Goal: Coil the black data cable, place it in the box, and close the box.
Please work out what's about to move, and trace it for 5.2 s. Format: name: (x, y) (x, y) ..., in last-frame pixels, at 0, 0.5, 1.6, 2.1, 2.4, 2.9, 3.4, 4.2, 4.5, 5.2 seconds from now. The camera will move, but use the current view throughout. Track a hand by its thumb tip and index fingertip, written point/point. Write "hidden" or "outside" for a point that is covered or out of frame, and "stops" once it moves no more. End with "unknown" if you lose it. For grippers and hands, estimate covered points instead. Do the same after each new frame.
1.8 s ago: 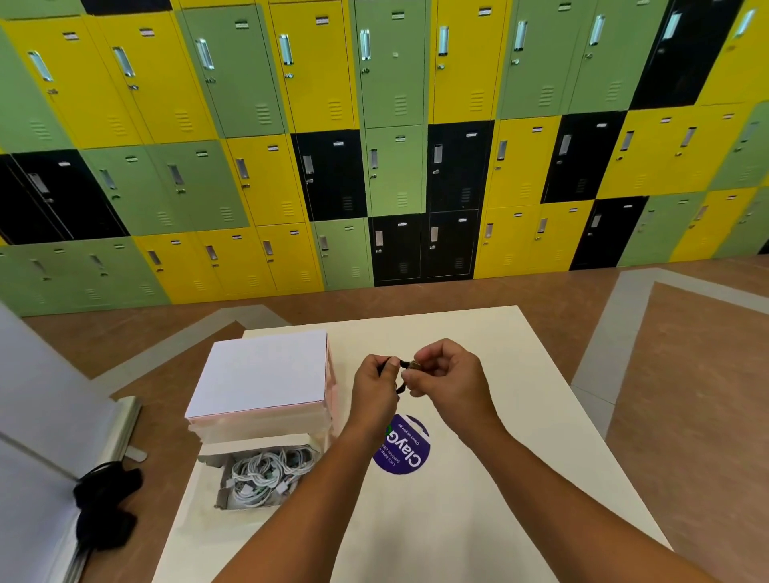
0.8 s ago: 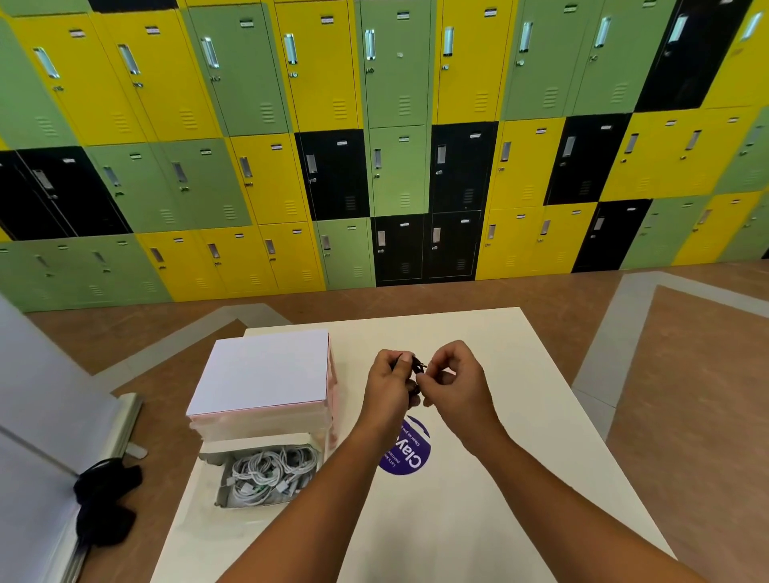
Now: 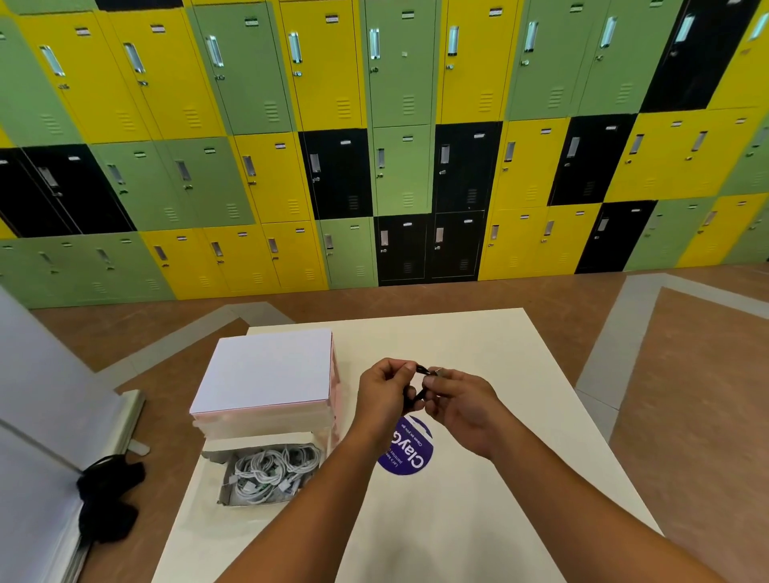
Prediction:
black data cable: (415, 388) (415, 393) (416, 387) (391, 393) (330, 414) (244, 492) (237, 477) (236, 472) stops
left hand: (410, 365)/(418, 368) (411, 370)/(414, 374) (398, 385)/(407, 374) (371, 394)/(375, 395) (311, 417)/(318, 420) (232, 481)/(235, 487) (223, 477)/(230, 461) (229, 465)/(243, 460) (241, 471)/(249, 464) (200, 480)/(209, 454)
right hand: (421, 384)/(421, 376) (418, 372)/(428, 376) (432, 379)/(429, 377) (409, 387)/(404, 380) (351, 409)/(344, 403) (267, 496)/(251, 492) (246, 484)/(239, 477) (251, 491)/(231, 477) (248, 489)/(230, 468) (323, 447)/(322, 428)

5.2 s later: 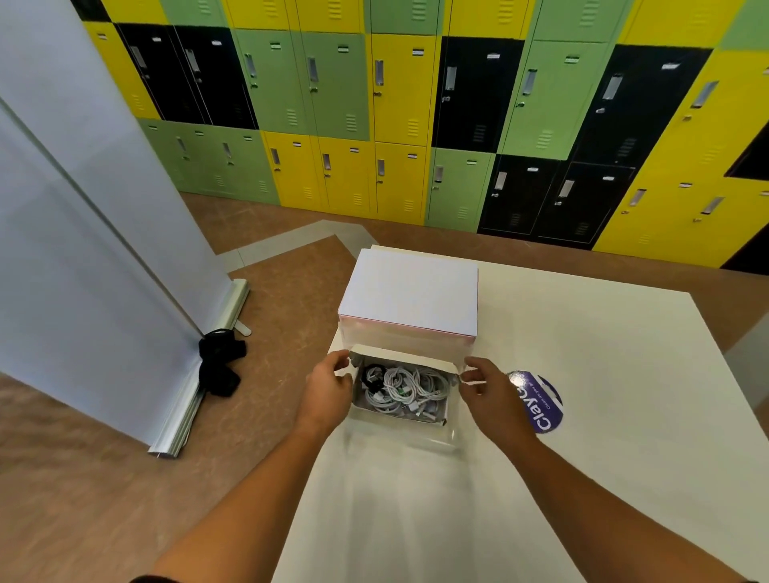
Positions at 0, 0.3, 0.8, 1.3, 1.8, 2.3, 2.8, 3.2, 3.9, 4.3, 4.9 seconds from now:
left hand: (341, 377)/(349, 355) (351, 373)/(358, 356) (352, 357)/(361, 369) (363, 394)/(360, 363) (364, 396)/(359, 378) (362, 369)/(369, 379) (359, 372)/(358, 361) (362, 383)/(357, 364) (372, 399)/(358, 368) (369, 397)/(357, 369) (369, 404)/(361, 377)
right hand: (463, 382)/(463, 363) (452, 378)/(448, 359) (448, 382)/(445, 366) (448, 415)/(441, 388) (430, 425)/(437, 397) (457, 399)/(444, 391) (460, 419)/(447, 405) (447, 413)/(449, 417) (445, 418)/(448, 418) (444, 423)/(450, 421) (448, 413)/(451, 410)

